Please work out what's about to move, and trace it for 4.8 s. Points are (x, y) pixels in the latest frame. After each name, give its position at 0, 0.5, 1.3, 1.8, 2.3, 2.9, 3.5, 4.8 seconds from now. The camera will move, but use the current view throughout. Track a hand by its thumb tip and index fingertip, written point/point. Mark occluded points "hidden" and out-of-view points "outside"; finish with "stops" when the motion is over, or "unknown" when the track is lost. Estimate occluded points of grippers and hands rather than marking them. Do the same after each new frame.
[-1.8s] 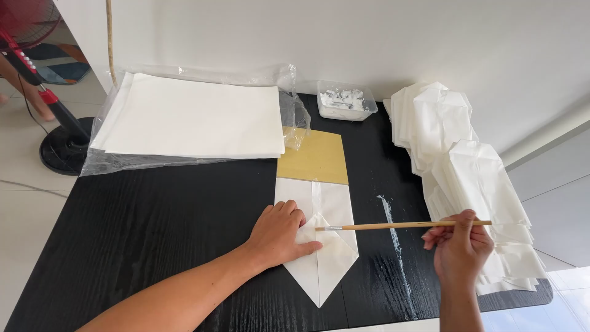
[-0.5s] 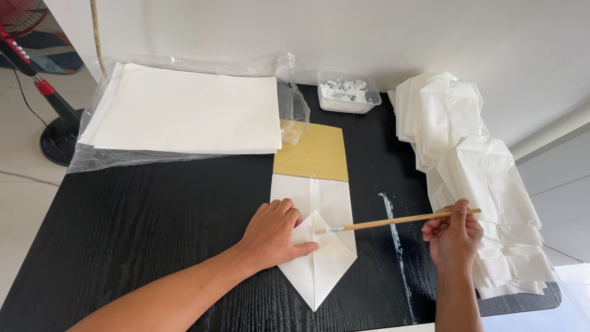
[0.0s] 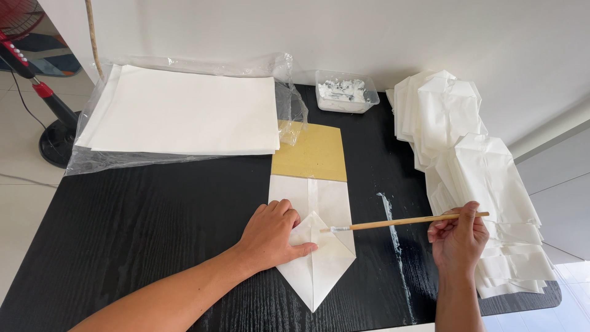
wooden-handled glue brush: (405, 221) (409, 221) (397, 218) (394, 218) (395, 222) (392, 224) (389, 224) (394, 219)
right hand: (476, 201)/(448, 215) (483, 202)/(453, 217) (467, 206)/(437, 215) (462, 204)/(433, 213) (471, 210)/(440, 216) (468, 212)/(437, 218) (462, 214)/(433, 220) (466, 209)/(435, 215)

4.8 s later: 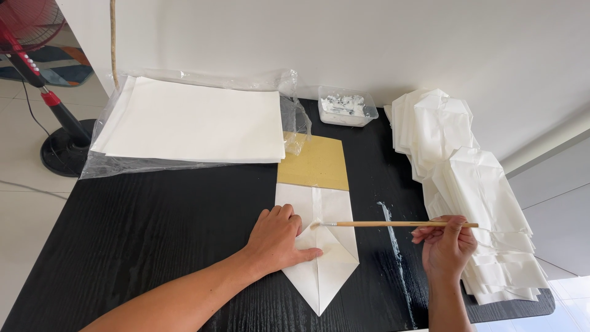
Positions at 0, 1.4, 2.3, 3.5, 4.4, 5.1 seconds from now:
wooden-handled glue brush: (395, 224) (406, 227) (419, 223) (373, 122) stops
left hand: (323, 253)/(295, 238) (323, 253)/(295, 239) (323, 253)/(295, 239) (329, 268)/(313, 242) (321, 240)/(317, 237) (310, 249)/(316, 238)
right hand: (463, 215)/(433, 221) (482, 218)/(450, 228) (497, 219)/(463, 227) (376, 118)/(373, 124) (338, 264)/(330, 248) (317, 264)/(332, 248)

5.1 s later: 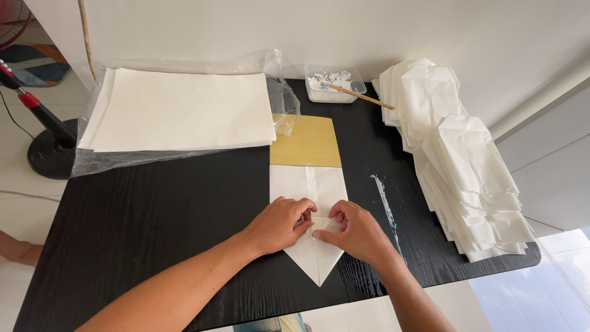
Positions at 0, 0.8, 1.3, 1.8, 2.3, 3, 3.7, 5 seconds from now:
white paper bag with yellow cardboard insert: (310, 188) (308, 189) (314, 203) (310, 221) (311, 228) (314, 225) (320, 206) (317, 205)
left hand: (310, 224)/(314, 214) (311, 232)/(319, 220) (319, 314)/(317, 258) (298, 314)/(310, 301) (293, 309)/(304, 295) (301, 288)/(292, 259) (320, 255)/(290, 230) (317, 255)/(291, 233)
right hand: (317, 238)/(330, 222) (308, 309)/(323, 248) (313, 314)/(317, 284) (328, 313)/(325, 307) (330, 310)/(338, 301) (326, 293)/(341, 270) (318, 260)/(338, 261) (352, 256)/(356, 250)

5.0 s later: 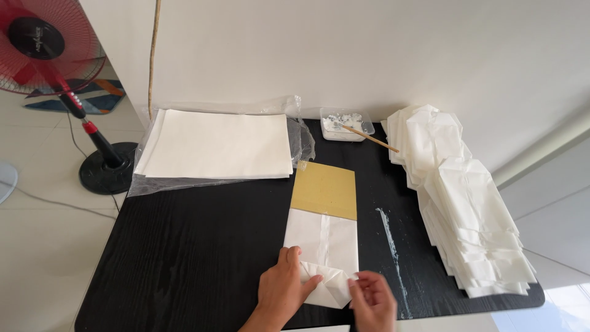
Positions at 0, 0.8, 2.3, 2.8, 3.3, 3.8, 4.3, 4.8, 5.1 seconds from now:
wooden-handled glue brush: (367, 136) (380, 132) (443, 307) (444, 318) (436, 304) (440, 317) (457, 311) (415, 291) (428, 293)
left hand: (320, 278)/(298, 256) (315, 311)/(312, 307) (337, 310)/(325, 259) (336, 311)/(325, 261) (336, 309)/(324, 261) (336, 312)/(323, 261) (336, 310)/(324, 260) (333, 303)/(317, 256) (332, 304)/(317, 257)
right hand: (350, 280)/(355, 276) (400, 131)/(393, 130) (497, 309)/(474, 303) (492, 314)/(469, 318) (489, 307)/(468, 301) (488, 316)/(468, 314) (523, 321)/(495, 310) (462, 287)/(441, 286) (470, 286)/(449, 289)

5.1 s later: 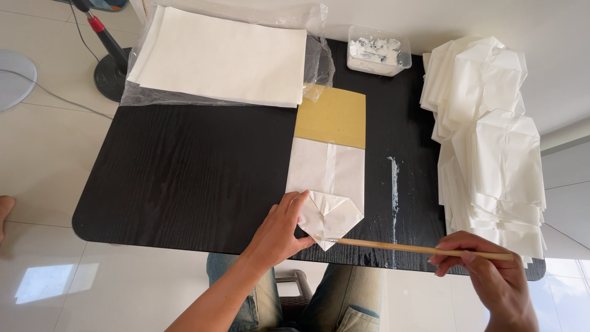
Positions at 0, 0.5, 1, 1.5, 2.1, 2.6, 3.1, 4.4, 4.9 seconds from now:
wooden-handled glue brush: (417, 249) (408, 241) (397, 237) (410, 247) (435, 263) (400, 238) (412, 239) (403, 233) (427, 240)
right hand: (465, 253)/(440, 251) (464, 246)/(439, 241) (446, 239)/(422, 238) (459, 246)/(433, 243) (491, 265)/(459, 261) (452, 242)/(428, 239) (460, 240)/(437, 239) (451, 232)/(430, 233) (477, 241)/(452, 240)

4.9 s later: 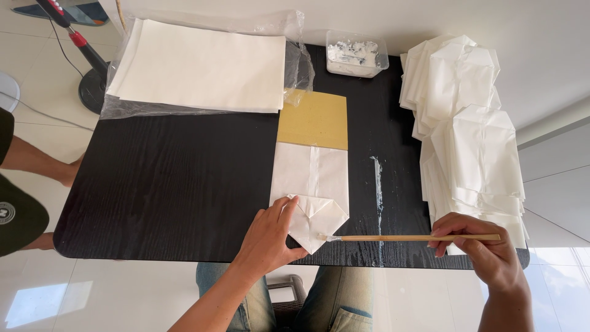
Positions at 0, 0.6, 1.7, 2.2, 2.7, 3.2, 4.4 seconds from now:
wooden-handled glue brush: (410, 238) (434, 252) (356, 307) (339, 317) (381, 305) (399, 299) (416, 265)
right hand: (457, 236)/(433, 236) (488, 260)/(464, 254) (370, 331)/(366, 319) outside (401, 327)/(388, 314) (431, 318)/(408, 313) (463, 275)/(438, 275)

